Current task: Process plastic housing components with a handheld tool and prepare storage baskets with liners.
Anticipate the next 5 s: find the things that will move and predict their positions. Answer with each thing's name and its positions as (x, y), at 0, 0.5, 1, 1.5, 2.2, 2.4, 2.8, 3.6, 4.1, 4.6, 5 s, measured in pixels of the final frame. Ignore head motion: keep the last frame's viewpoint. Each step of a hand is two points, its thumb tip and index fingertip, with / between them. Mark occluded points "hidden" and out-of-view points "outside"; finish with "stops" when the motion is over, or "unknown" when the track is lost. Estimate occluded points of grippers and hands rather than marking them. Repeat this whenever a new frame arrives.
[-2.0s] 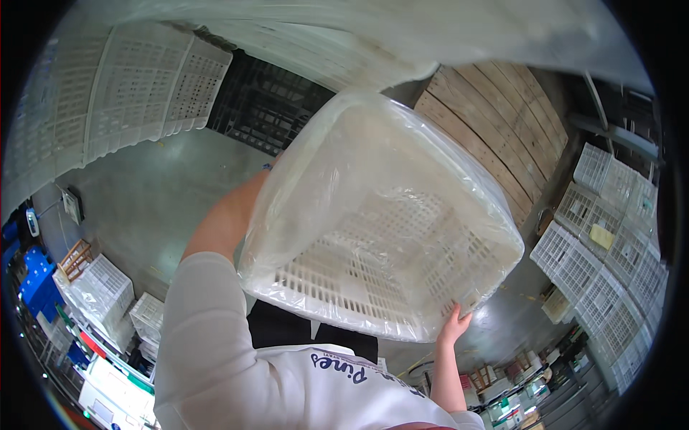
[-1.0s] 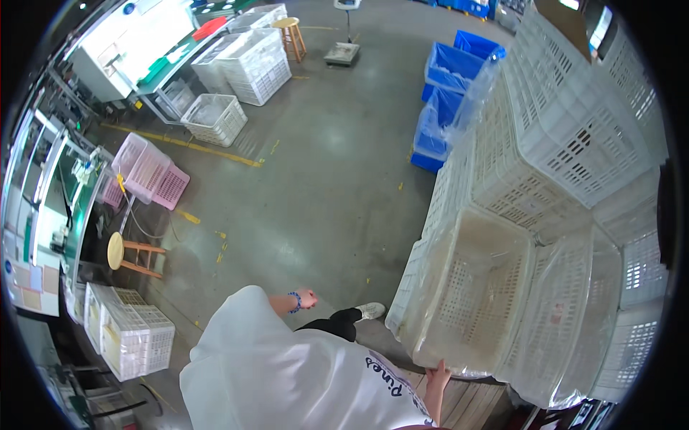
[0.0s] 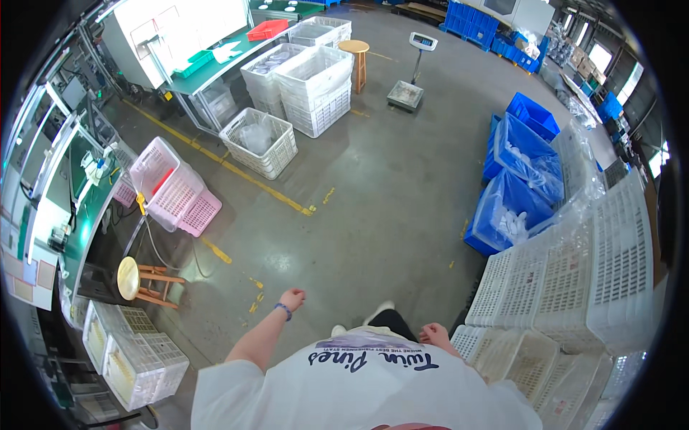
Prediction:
left hand: (304, 293)/(304, 294) (308, 215)/(308, 217) (327, 137)/(324, 141) (345, 69)/(344, 72) (346, 48)/(346, 51) (340, 44)/(339, 47) (329, 41)/(323, 39) (339, 47)/(339, 48) (319, 38)/(315, 42) (288, 40)/(282, 41) (290, 41)/(284, 42)
right hand: (426, 328)/(424, 330) (435, 207)/(436, 211) (417, 128)/(417, 132) (418, 77)/(420, 79) (365, 38)/(366, 40) (354, 35)/(353, 36) (340, 37)/(337, 38) (335, 35)/(333, 36) (318, 28)/(314, 27) (304, 30)/(300, 27) unknown

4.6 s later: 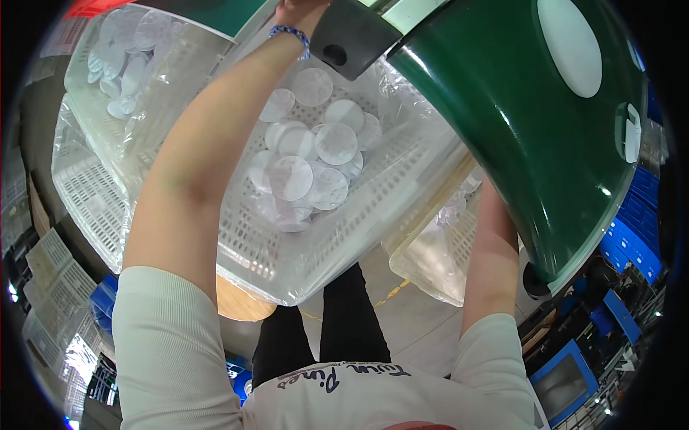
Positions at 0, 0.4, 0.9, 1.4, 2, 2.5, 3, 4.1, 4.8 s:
white lined basket of plastic discs: (318, 161) (328, 159) (327, 161) (302, 170) (315, 164) (311, 166) (314, 159) (350, 147) (289, 200)
cream lined basket of plastic parts: (441, 236) (441, 236) (441, 236) (441, 236) (441, 236) (441, 236) (441, 236) (460, 258) (388, 316)
left hand: (354, 23)/outside (350, 37)/(348, 10) (339, 15)/outside (307, 57)/(285, 18) (260, 39)/(262, 37) (198, 213)/(192, 202) (233, 205)/(238, 202) (289, 184)/(282, 162) (229, 329)/(229, 321)

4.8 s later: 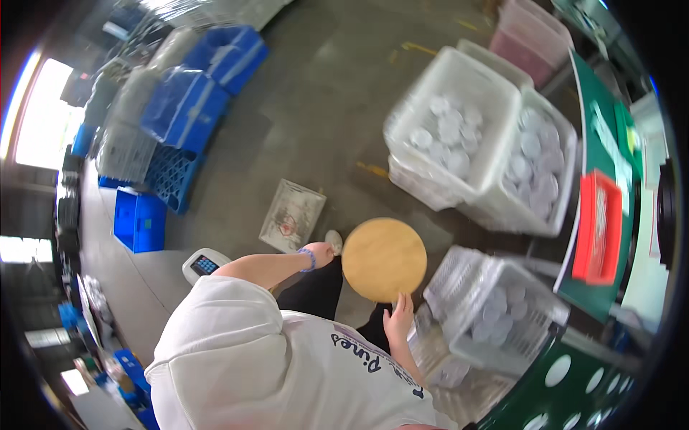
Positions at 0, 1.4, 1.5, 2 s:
left hand: (331, 257)/(333, 252) (279, 103)/(281, 106) (283, 85)/(286, 87) outside
right hand: (386, 312)/(402, 294) (386, 108)/(385, 111) (386, 103)/(386, 107) outside

